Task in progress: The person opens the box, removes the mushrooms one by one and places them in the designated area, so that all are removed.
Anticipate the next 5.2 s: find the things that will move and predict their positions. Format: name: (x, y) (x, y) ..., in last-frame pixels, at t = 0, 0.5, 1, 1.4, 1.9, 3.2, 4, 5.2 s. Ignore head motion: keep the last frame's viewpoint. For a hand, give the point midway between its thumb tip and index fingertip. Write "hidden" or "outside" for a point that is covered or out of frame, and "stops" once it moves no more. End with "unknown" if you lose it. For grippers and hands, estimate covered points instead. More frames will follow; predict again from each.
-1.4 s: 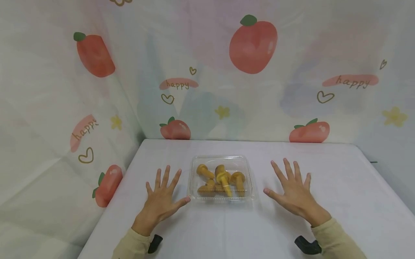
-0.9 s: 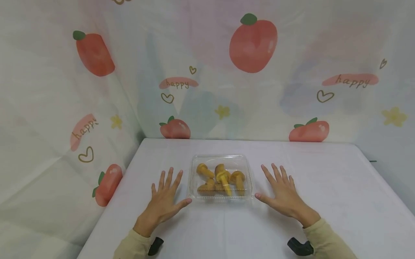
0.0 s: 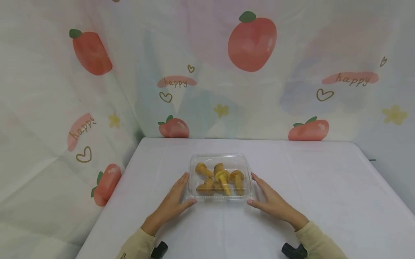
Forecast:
left hand: (200, 186) (200, 185) (202, 185) (203, 184) (203, 184) (202, 182) (202, 183) (200, 176)
right hand: (256, 186) (256, 186) (259, 185) (258, 185) (257, 185) (257, 184) (259, 182) (264, 176)

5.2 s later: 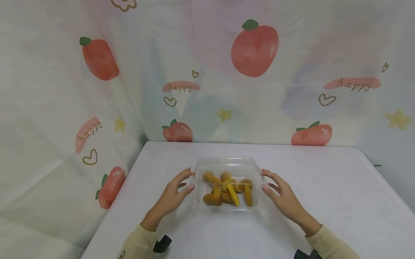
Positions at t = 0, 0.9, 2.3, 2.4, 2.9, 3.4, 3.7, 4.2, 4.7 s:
left hand: (203, 179) (203, 159) (207, 155) (207, 155) (207, 157) (207, 158) (207, 158) (206, 158) (200, 157)
right hand: (267, 179) (265, 160) (262, 154) (262, 155) (261, 155) (261, 155) (260, 155) (261, 155) (268, 157)

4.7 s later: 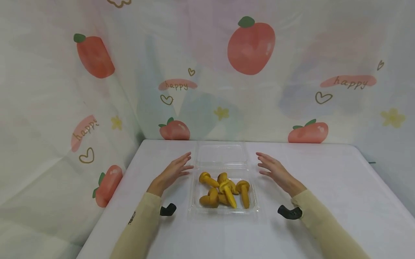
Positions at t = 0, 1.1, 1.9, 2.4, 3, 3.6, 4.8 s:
yellow mushroom: (228, 192) (228, 192) (228, 192) (228, 192) (228, 192) (236, 179) (262, 164)
left hand: (197, 156) (203, 183) stops
right hand: (264, 155) (255, 171) (238, 184) (232, 194) (234, 193) (243, 181) (269, 161)

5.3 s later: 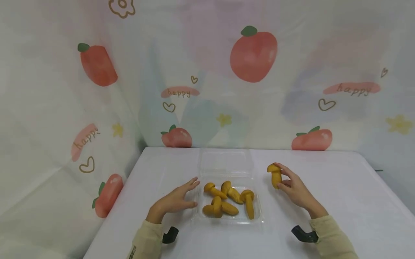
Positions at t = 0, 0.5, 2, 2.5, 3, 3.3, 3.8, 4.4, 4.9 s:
yellow mushroom: (276, 176) (270, 185) stops
right hand: (281, 173) (276, 182) (281, 180) (274, 176) (258, 185) (253, 191) stops

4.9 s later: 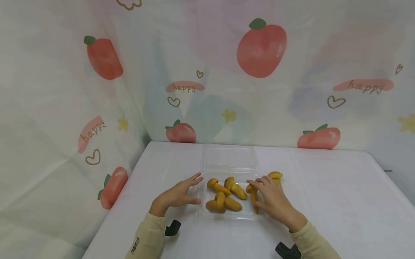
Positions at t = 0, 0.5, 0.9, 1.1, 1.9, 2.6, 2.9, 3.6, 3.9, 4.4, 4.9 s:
yellow mushroom: (254, 198) (254, 200) (253, 197) (252, 197) (256, 185) (274, 178) (283, 174) (295, 174) (296, 178) (295, 184) (294, 184)
right hand: (257, 192) (259, 192) (257, 190) (255, 192) (260, 181) (277, 174) (287, 171) (300, 169) (300, 172) (301, 179) (299, 180)

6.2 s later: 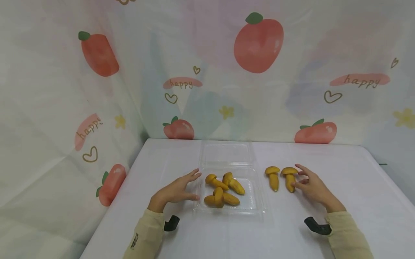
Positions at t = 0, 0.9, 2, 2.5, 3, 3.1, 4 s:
yellow mushroom: (233, 183) (233, 183) (233, 183) (231, 182) (231, 183) (231, 183) (238, 177)
right hand: (300, 174) (282, 168) (237, 185) (232, 187) (231, 189) (231, 189) (242, 182)

